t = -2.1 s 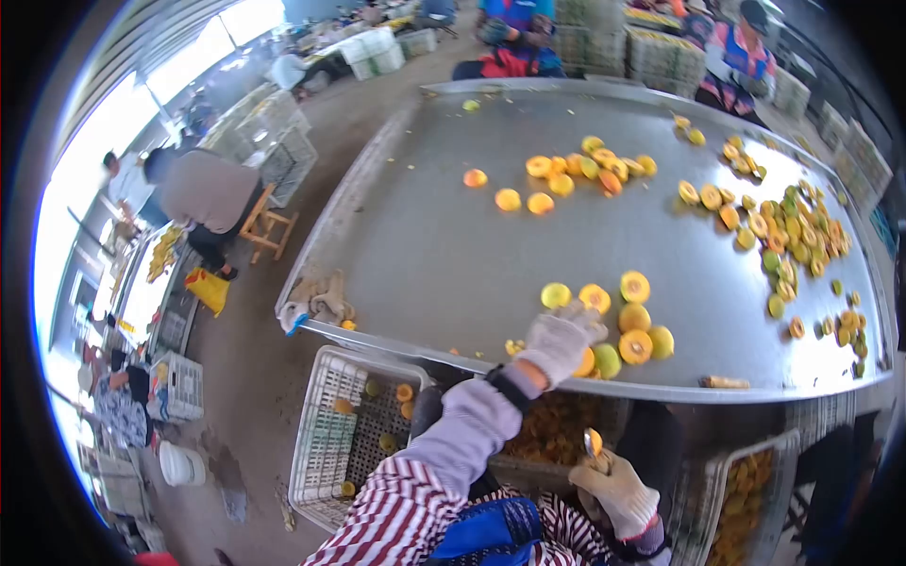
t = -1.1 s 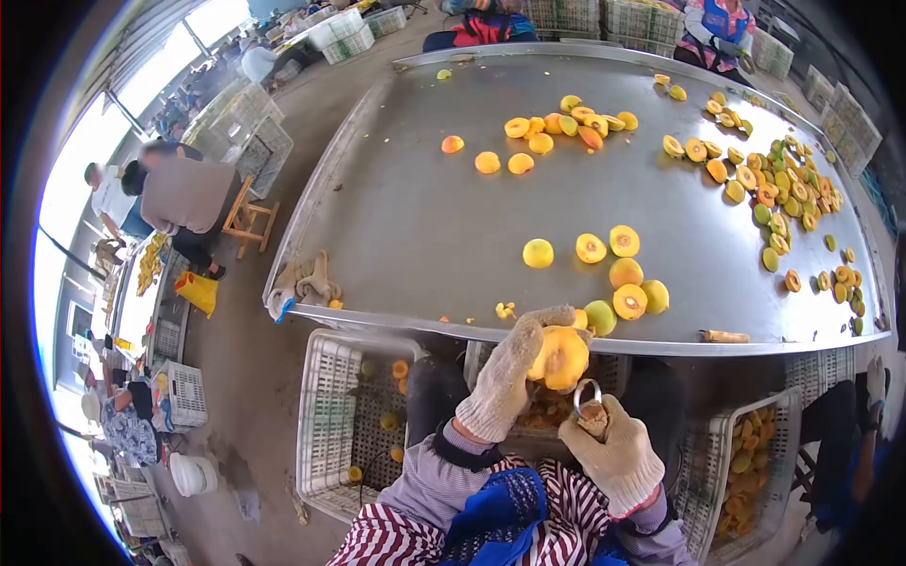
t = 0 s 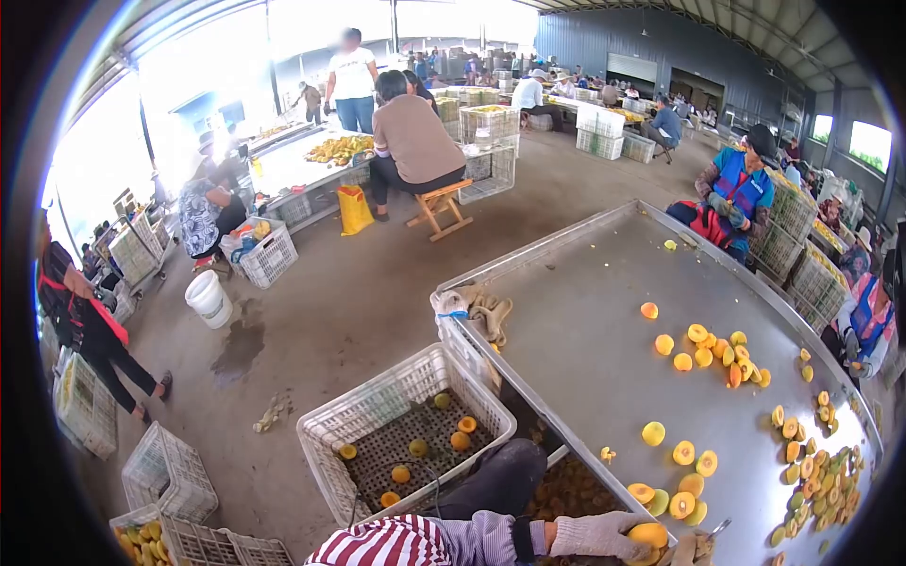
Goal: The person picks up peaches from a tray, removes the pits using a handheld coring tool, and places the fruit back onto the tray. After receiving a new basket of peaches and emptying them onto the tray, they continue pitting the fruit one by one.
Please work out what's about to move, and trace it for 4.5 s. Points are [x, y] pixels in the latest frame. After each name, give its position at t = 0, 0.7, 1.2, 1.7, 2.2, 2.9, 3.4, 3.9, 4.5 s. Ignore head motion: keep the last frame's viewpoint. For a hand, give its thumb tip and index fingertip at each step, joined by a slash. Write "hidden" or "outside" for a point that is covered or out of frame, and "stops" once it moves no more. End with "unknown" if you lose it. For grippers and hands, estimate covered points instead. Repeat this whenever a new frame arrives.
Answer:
metal loop coring tool with wooden handle: hidden [636, 542] [630, 556] [644, 559] [657, 561] [642, 558] [632, 555] [624, 551] [613, 546]
large orange peach half: [647, 536] [647, 518] [665, 531] [685, 537] [679, 542] [676, 546] [647, 529] [639, 523] [629, 517]
left hand: [646, 550]/[666, 522] [654, 496]/[661, 493] [666, 522]/[679, 509] [685, 544]/[704, 516] [676, 553]/[701, 524] [675, 554]/[701, 537] [660, 528]/[670, 515] [643, 513]/[648, 508] [639, 518]/[649, 511]
right hand: [689, 527]/[679, 535] [616, 549]/[634, 548] [608, 558]/[627, 553] [628, 561]/[622, 559] [636, 561]/[633, 555] outside [613, 551]/[616, 551] [584, 537]/[591, 524] [595, 542]/[598, 541]

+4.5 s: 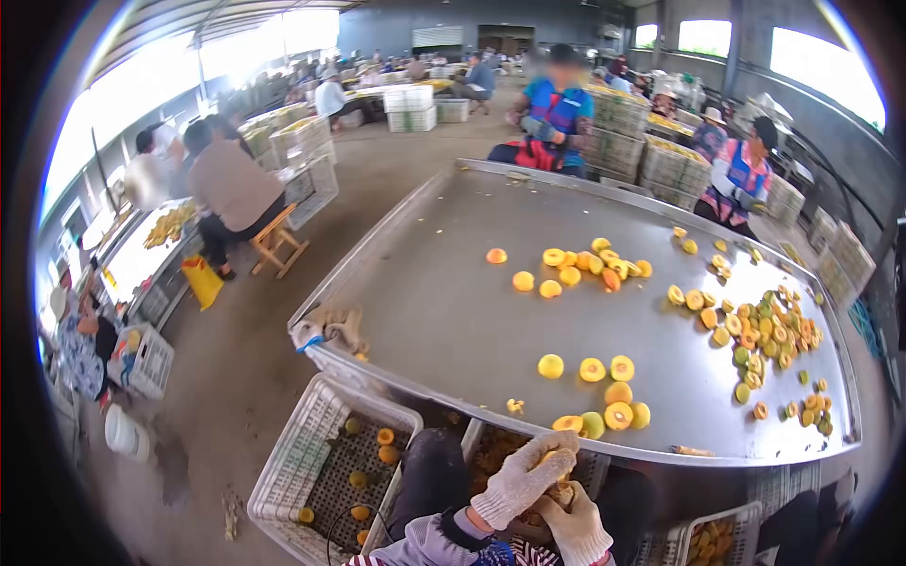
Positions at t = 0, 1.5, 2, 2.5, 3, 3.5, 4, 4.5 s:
metal loop coring tool with wooden handle: [561, 491] [601, 459] [605, 458] [614, 475] [624, 485] [621, 496] [609, 495] [538, 535]
large orange peach half: [555, 460] [553, 465] [546, 472] [549, 476] [547, 483] [567, 515] [573, 509] [574, 497]
left hand: [566, 457]/[573, 445] [607, 410]/[617, 412] [603, 416]/[613, 411] [627, 441]/[631, 416] [646, 449]/[644, 446] [643, 463]/[657, 454] [628, 445]/[643, 451] [610, 432]/[626, 455]
right hand: [539, 496]/[544, 493] [587, 468]/[596, 460] [592, 468]/[606, 464] [598, 475]/[590, 473] [607, 495]/[605, 507] [616, 519]/[595, 515] [606, 512]/[579, 503] [530, 563]/[532, 559]

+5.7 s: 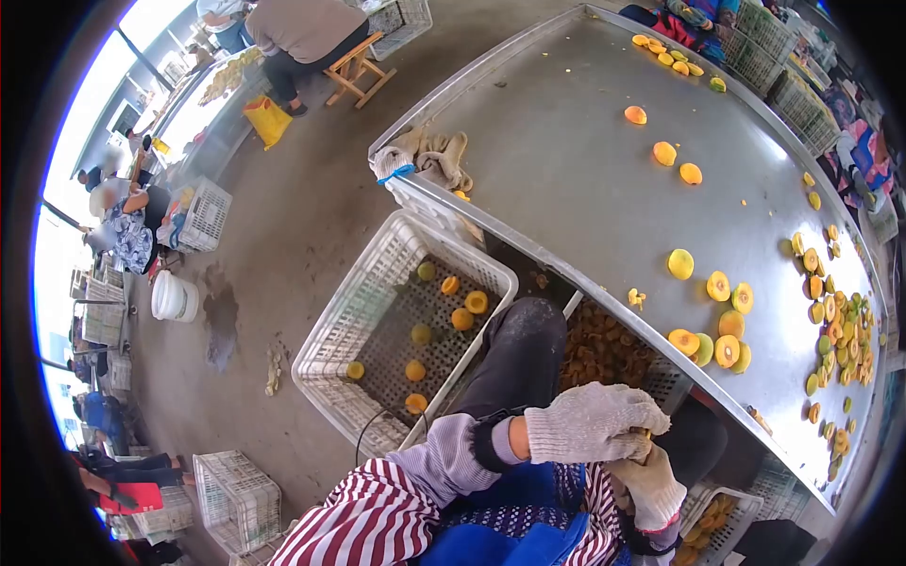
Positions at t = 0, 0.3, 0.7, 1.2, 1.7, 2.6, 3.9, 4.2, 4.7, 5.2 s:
metal loop coring tool with wooden handle: hidden hidden hidden hidden [648, 401] [726, 393] [707, 453] [703, 479] [711, 481] [708, 432]
yellow peach half: [681, 263] [681, 263] [681, 263] [681, 263] [681, 263] [684, 367] [634, 409] [623, 435] [592, 346] [507, 306]
left hand: [639, 450]/[663, 429] [651, 429]/[656, 423] [635, 407]/[641, 397] [618, 388]/[622, 361] [655, 303]/[665, 269] [766, 327]/[757, 351] [771, 411]/[761, 424] [769, 446]/[754, 452] [745, 369]/[735, 384] [722, 432]/[735, 412]
right hand: [606, 461]/[614, 458] [604, 456]/[610, 449] [605, 430]/[620, 414] [608, 418]/[620, 407] [627, 417]/[634, 405] [712, 402]/[721, 403] [691, 468]/[692, 454] [690, 499]/[672, 501] [700, 508]/[684, 513] [691, 448]/[683, 444]

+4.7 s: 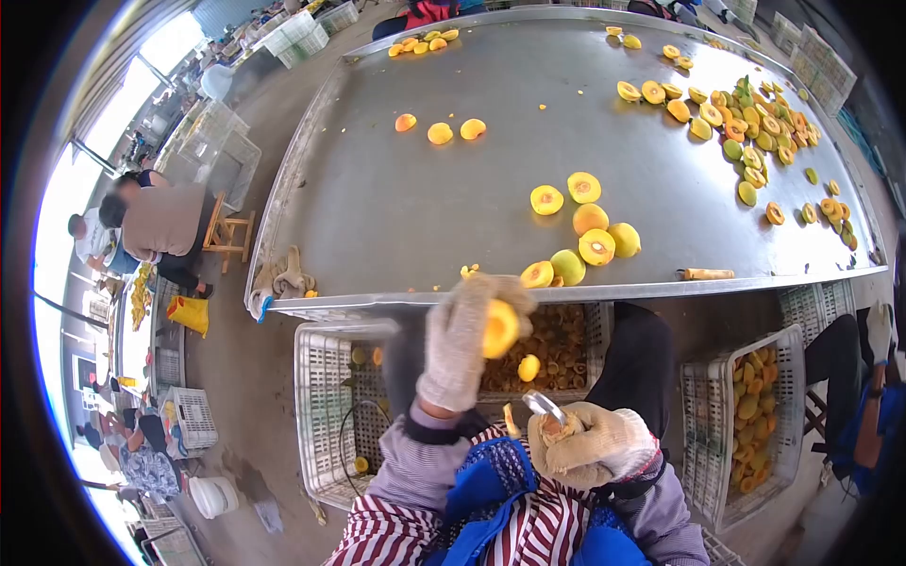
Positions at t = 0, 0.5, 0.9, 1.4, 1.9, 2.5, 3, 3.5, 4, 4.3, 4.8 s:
metal loop coring tool with wooden handle: [549, 415] [559, 354] [554, 354] [547, 354] [540, 355] [539, 369] [558, 401] [553, 386] [597, 351] [639, 335] [625, 328]
yellow peach half: [497, 328] [420, 343] [376, 350] [376, 350] [376, 350] [376, 350] [376, 350] [376, 350] hidden hidden hidden
orange-red peach half: [537, 275] [537, 275] [549, 272] [509, 261] [483, 315] [523, 344] [502, 334] [483, 325] hidden hidden hidden
yellow peach half with pale pit: [596, 248] [596, 248] [596, 248] [596, 248] [596, 248] [596, 248] [596, 248] [596, 248] [601, 245] [609, 248] [600, 311]
left hand: [489, 285]/[518, 298] [539, 353]/[553, 322] [539, 273]/[532, 251] [505, 253]/[519, 248] [431, 279]/[489, 264] [480, 304]/[539, 297] [564, 355]/[566, 328] [445, 274]/[495, 283] [593, 238]/[579, 210] [625, 256]/[610, 233] [605, 273]/[622, 263]
right hand: [540, 452]/[540, 461] [543, 382]/[544, 380] [573, 362]/[565, 354] [549, 364]/[548, 344] [529, 389]/[540, 360] [521, 399]/[545, 372] [525, 415]/[537, 422] [546, 416]/[545, 436] [588, 374]/[591, 384] [621, 354]/[621, 359] [610, 346]/[626, 337]

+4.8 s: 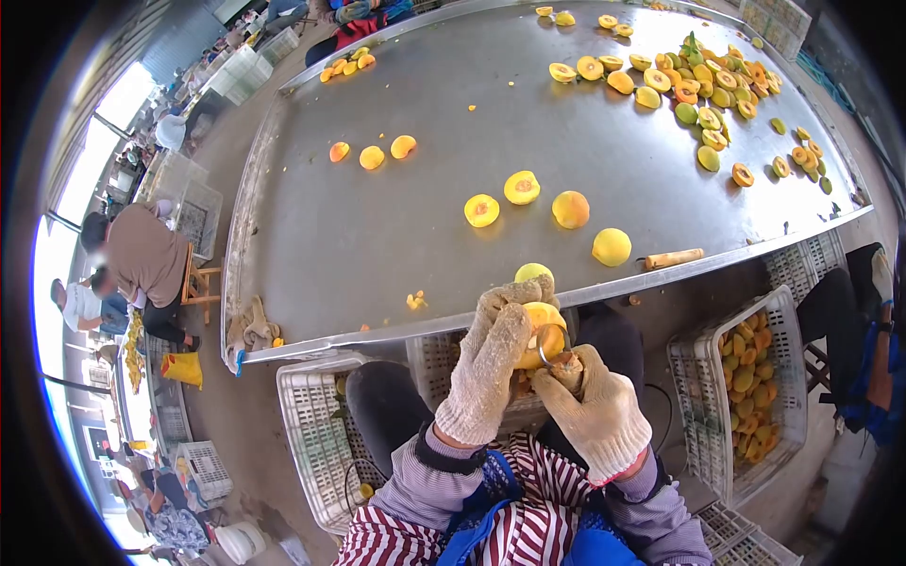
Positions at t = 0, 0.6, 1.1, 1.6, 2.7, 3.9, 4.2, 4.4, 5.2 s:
metal loop coring tool with wooden handle: [559, 358] [565, 404] [572, 394] [577, 384] [586, 346] [496, 418] [498, 422] [496, 427] [507, 452]
yellow peach half with pale pit: [538, 334] [563, 358] hidden hidden hidden hidden hidden hidden hidden
yellow peach half with pink centre: [481, 211] [481, 211] [481, 211] [481, 211] [481, 211] [450, 401] [439, 409] [446, 421] [485, 437]
yellow-green peach half with pink centre: [521, 187] [521, 187] [521, 187] [521, 187] [487, 188] [451, 252] stops
pale yellow peach half: [612, 246] [612, 246] [612, 246] [612, 246] [505, 253] stops
left hand: [514, 311]/[542, 289] [543, 358]/[568, 323] [597, 439]/[602, 405] [358, 336]/[353, 321] [517, 235]/[510, 199] [400, 380]/[460, 344] [387, 397]/[436, 351] [395, 406]/[439, 350] [469, 414]/[505, 384]
right hand: [542, 381]/[562, 367] [530, 428]/[541, 419] [572, 453]/[555, 473] [571, 409]/[576, 427] [587, 363]/[579, 385] [474, 450]/[496, 428] [477, 456]/[500, 431] [475, 461]/[497, 430] [481, 471]/[491, 480]

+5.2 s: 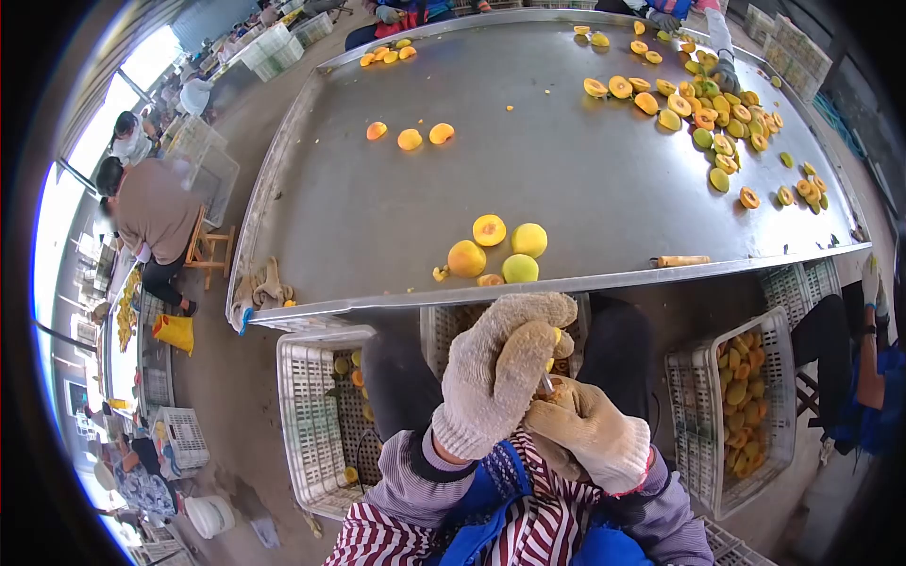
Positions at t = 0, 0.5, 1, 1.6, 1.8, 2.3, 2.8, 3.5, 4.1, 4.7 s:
metal loop coring tool with wooden handle: [551, 389] [553, 410] [534, 389] [528, 347] [530, 336] [533, 333] [520, 329] [531, 344] [542, 362] [528, 369]
yellow peach half with pink centre: [552, 348] [543, 356] [534, 364] [419, 309] [389, 320] [335, 339] stops
orange blushed peach half: [466, 259] [466, 259] [466, 259] [466, 259] [466, 259] [478, 255] [487, 300] [521, 302] [542, 322] [537, 338]
left hand: [540, 323]/[562, 312] [567, 377]/[577, 342] [538, 342]/[560, 331] [404, 280]/[419, 278] [368, 309]/[354, 291] [467, 234]/[480, 231] [449, 268]/[488, 259] [506, 297]/[515, 261] [537, 323]/[552, 288] [519, 325]/[553, 300]
right hand: [526, 405]/[530, 422] [548, 424]/[541, 451] [544, 407]/[531, 441] [528, 370]/[529, 398] [523, 363]/[523, 383] [515, 361]/[520, 359] [510, 363]/[502, 347] [508, 370]/[508, 384] [537, 382]/[527, 410] [545, 383]/[523, 410]

